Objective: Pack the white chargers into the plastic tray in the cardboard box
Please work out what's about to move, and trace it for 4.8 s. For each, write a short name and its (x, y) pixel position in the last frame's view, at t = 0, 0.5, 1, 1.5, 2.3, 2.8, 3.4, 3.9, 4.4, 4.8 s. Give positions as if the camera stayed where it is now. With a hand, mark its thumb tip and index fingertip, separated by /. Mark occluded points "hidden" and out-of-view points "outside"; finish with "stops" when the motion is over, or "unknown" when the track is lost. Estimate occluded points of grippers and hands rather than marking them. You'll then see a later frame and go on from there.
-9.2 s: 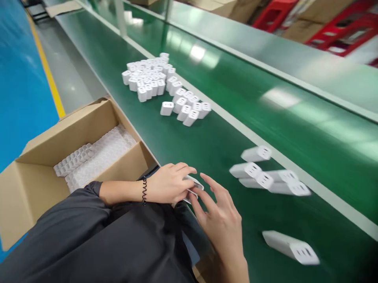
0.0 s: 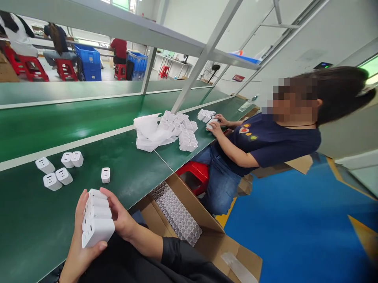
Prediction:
white charger: (98, 232) (84, 232) (65, 205) (59, 213) (63, 211) (64, 211) (61, 212) (63, 206) (61, 208) (78, 199)
white charger: (97, 215) (84, 216) (75, 208) (71, 214) (74, 213) (74, 213) (73, 214) (71, 213) (71, 215) (83, 208)
white charger: (97, 205) (85, 206) (86, 211) (84, 215) (83, 215) (83, 215) (83, 216) (77, 220) (77, 221) (85, 218)
white charger: (98, 195) (86, 198) (95, 217) (91, 225) (96, 215) (97, 213) (103, 216) (91, 222) (86, 226) (90, 230)
left hand: (105, 236)/(86, 193) (91, 224)/(79, 202) (100, 210)/(86, 197) (98, 216)/(83, 199) (86, 226)/(62, 197) (89, 227)/(63, 198) (96, 226)/(53, 202) (92, 238)/(59, 201) (101, 228)/(61, 212) (96, 233)/(61, 207)
right hand: (99, 232)/(101, 190) (86, 238)/(92, 196) (104, 230)/(89, 209) (91, 234)/(84, 210) (94, 226)/(93, 192) (96, 223)/(96, 193) (106, 220)/(99, 198) (98, 226)/(84, 204) (67, 209)/(57, 195) (75, 204)/(69, 198)

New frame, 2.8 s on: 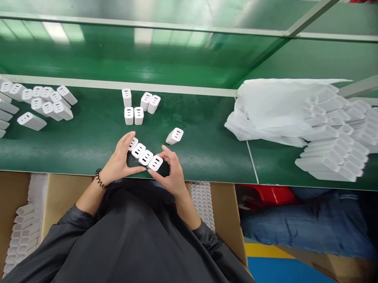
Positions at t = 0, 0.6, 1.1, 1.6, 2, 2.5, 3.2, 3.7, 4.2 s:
white charger: (133, 145) (131, 144) (135, 141) (134, 141) (145, 141) (168, 152) (167, 163) stops
white charger: (139, 151) (138, 151) (138, 150) (137, 151) (146, 151) (158, 154) (156, 159) stops
white charger: (155, 163) (160, 169) (150, 167) (146, 168) (146, 172) (140, 160) (135, 162) stops
left hand: (145, 169)/(135, 133) (150, 171)/(129, 132) (146, 178)/(133, 134) (153, 176)/(135, 146) (149, 177)/(134, 141) (138, 173)/(134, 143) (147, 168)/(148, 145) (148, 168)/(148, 144) (140, 175)/(138, 140)
right hand: (151, 169)/(164, 146) (161, 173)/(166, 153) (152, 173)/(152, 150) (135, 145)/(131, 128) (141, 144)/(137, 136) (164, 164)/(174, 144) (160, 169)/(158, 152) (155, 172)/(160, 149) (153, 167)/(152, 152)

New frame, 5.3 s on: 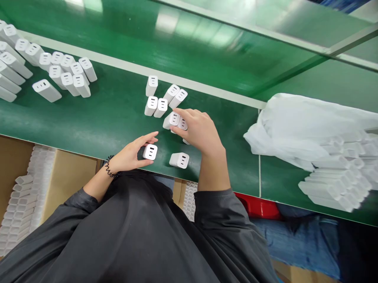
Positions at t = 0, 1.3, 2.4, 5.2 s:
white charger: (180, 160) (180, 160) (165, 160) (163, 157)
white charger: (183, 123) (140, 97) stops
white charger: (172, 120) (129, 93) stops
left hand: (153, 162)/(159, 132) (156, 167)/(161, 138) (159, 165)/(166, 147) (156, 165)/(162, 145)
right hand: (170, 124)/(172, 110) (182, 124)/(180, 112) (160, 165)/(166, 149) unknown

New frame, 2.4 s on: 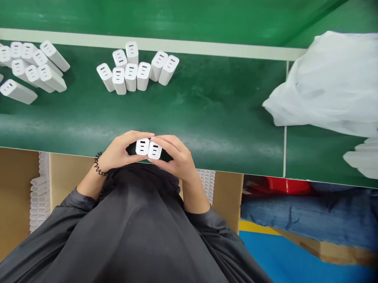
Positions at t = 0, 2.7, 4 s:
group of white chargers: (148, 68) (148, 68) (113, 68)
left hand: (149, 157)/(154, 136) (146, 157)/(150, 133) (134, 76)/(135, 57)

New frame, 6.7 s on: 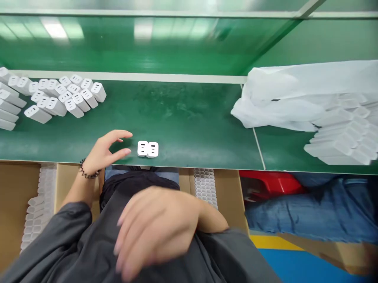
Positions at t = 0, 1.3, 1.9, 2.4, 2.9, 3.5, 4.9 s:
white charger: (153, 149) (157, 154) (158, 154) (159, 154) (156, 150) (155, 149) (143, 139)
left hand: (131, 151)/(132, 137) (150, 160)/(149, 144) (152, 161)/(148, 146) (153, 163)/(148, 146) (150, 158)/(149, 142) (150, 159)/(148, 137) (127, 127)/(151, 134)
right hand: (136, 242)/(120, 243) (153, 158)/(157, 143) (153, 159)/(159, 143) (154, 161)/(159, 143) (154, 156)/(156, 140) (153, 159)/(157, 140) (152, 160)/(155, 144)

